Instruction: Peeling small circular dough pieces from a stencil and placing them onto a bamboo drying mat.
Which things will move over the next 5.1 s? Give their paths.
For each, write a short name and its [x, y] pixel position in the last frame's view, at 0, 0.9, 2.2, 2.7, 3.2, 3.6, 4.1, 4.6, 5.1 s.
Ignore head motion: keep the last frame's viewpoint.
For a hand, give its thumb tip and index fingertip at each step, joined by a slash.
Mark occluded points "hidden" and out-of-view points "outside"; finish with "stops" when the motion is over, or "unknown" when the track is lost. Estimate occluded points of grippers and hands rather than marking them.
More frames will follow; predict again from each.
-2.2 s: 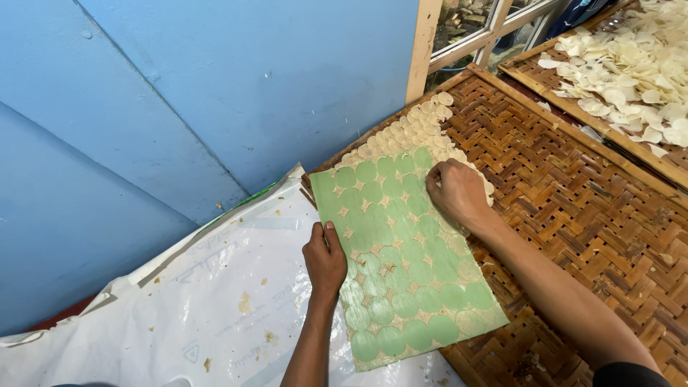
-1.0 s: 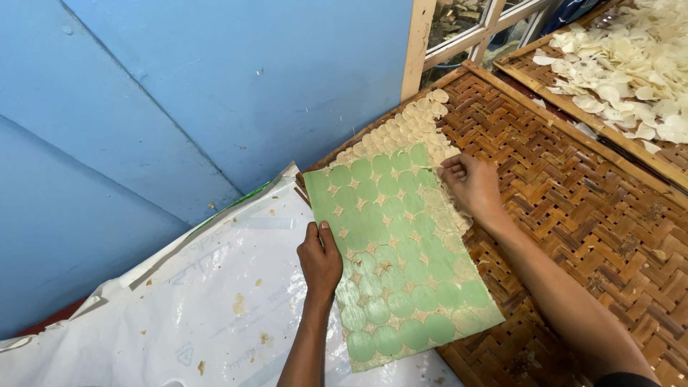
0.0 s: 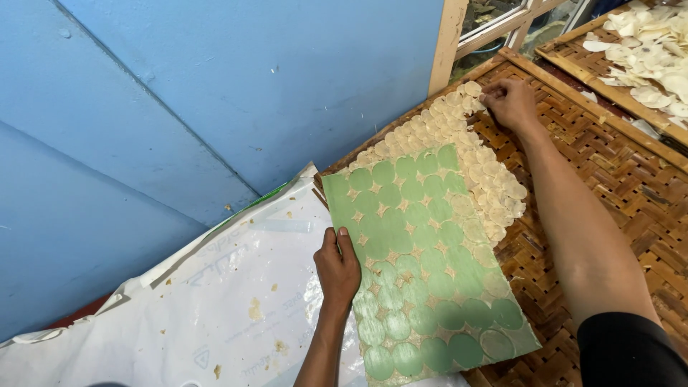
small round dough piece: [461, 205] [461, 205] [466, 209] [464, 217] [479, 157] [476, 123] [474, 123] [479, 126] [474, 133]
right hand: [483, 101]/[484, 92] [480, 96]/[486, 89] [468, 208]/[470, 202] [473, 213]/[472, 205] [483, 156]/[484, 149] [478, 123]/[477, 118] [474, 124]/[472, 118] [488, 128]/[488, 109] [488, 237]/[484, 226]

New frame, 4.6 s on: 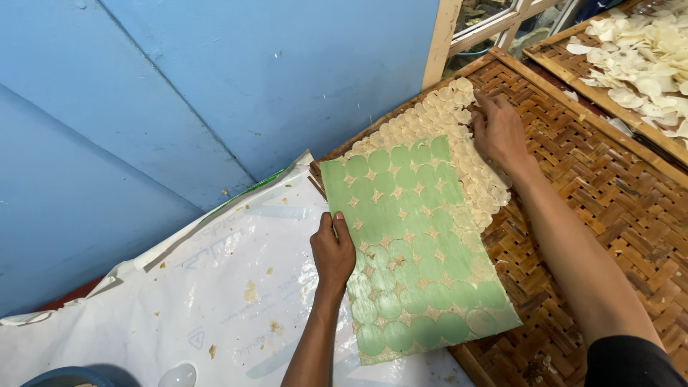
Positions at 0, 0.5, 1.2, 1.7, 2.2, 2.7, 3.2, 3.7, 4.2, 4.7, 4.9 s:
small round dough piece: [461, 216] [461, 216] [462, 214] [459, 214] [461, 219] [458, 217] [475, 206] [467, 124] [462, 114] [464, 112] [462, 118]
right hand: [475, 117]/[476, 98] [473, 218]/[469, 208] [467, 216]/[467, 204] [462, 216]/[464, 211] [465, 221]/[465, 206] [463, 220]/[462, 214] [483, 202]/[478, 195] [466, 120]/[470, 114] [469, 102]/[468, 98] [471, 98]/[469, 95] [476, 102]/[483, 79]

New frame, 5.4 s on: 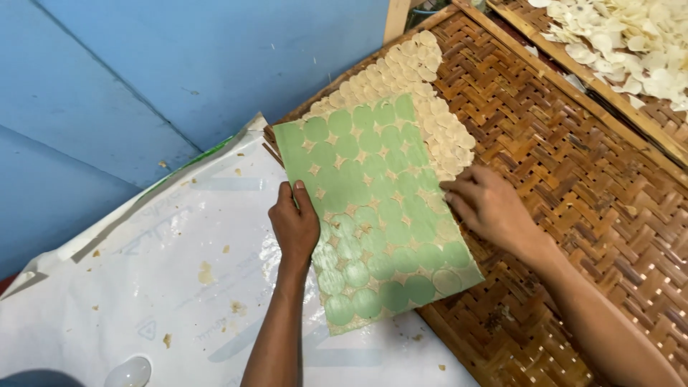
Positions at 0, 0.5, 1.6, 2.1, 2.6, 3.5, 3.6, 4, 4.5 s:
small round dough piece: [435, 201] [440, 201] [447, 177] [434, 80] [430, 80] [436, 68] [435, 67] [428, 68] hidden
right hand: [450, 198]/[449, 188] [442, 204]/[444, 197] [456, 176]/[455, 167] [437, 72]/[441, 68] [427, 77]/[430, 76] [448, 68]/[440, 60] [453, 71]/[442, 61] [448, 183]/[449, 172] [453, 231]/[451, 221]

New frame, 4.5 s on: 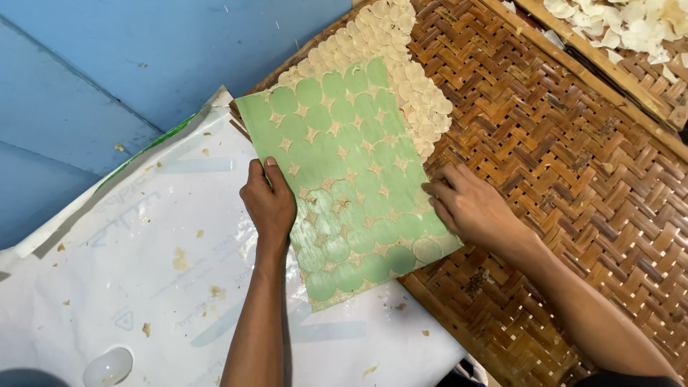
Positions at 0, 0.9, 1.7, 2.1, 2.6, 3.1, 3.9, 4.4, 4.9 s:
small round dough piece: [425, 198] [428, 198] [425, 201] [427, 200] [425, 203] [433, 132] [413, 51] [412, 47] [406, 54]
right hand: [431, 199]/[430, 190] [433, 198]/[435, 189] [434, 205]/[431, 192] [432, 202]/[432, 192] [435, 202]/[434, 194] [439, 132]/[433, 127] [420, 47]/[414, 45] [413, 42]/[421, 43] [431, 154]/[437, 154]

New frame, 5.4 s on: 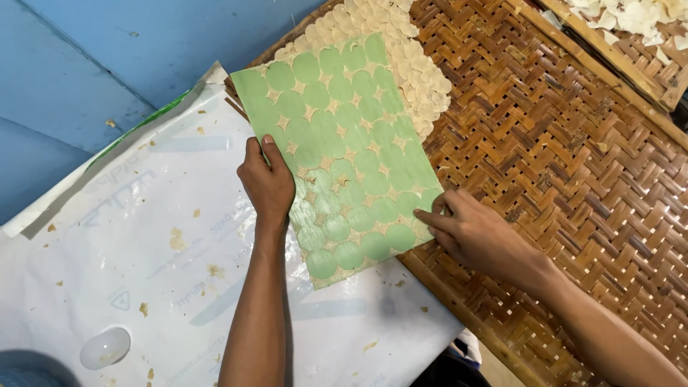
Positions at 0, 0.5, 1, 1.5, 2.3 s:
small round dough piece: [425, 229] [423, 230] [427, 221] [422, 47] [414, 13]
right hand: [435, 230]/[426, 217] [428, 227]/[428, 216] [443, 217]/[434, 214] [423, 54]/[424, 40] [417, 2]/outside

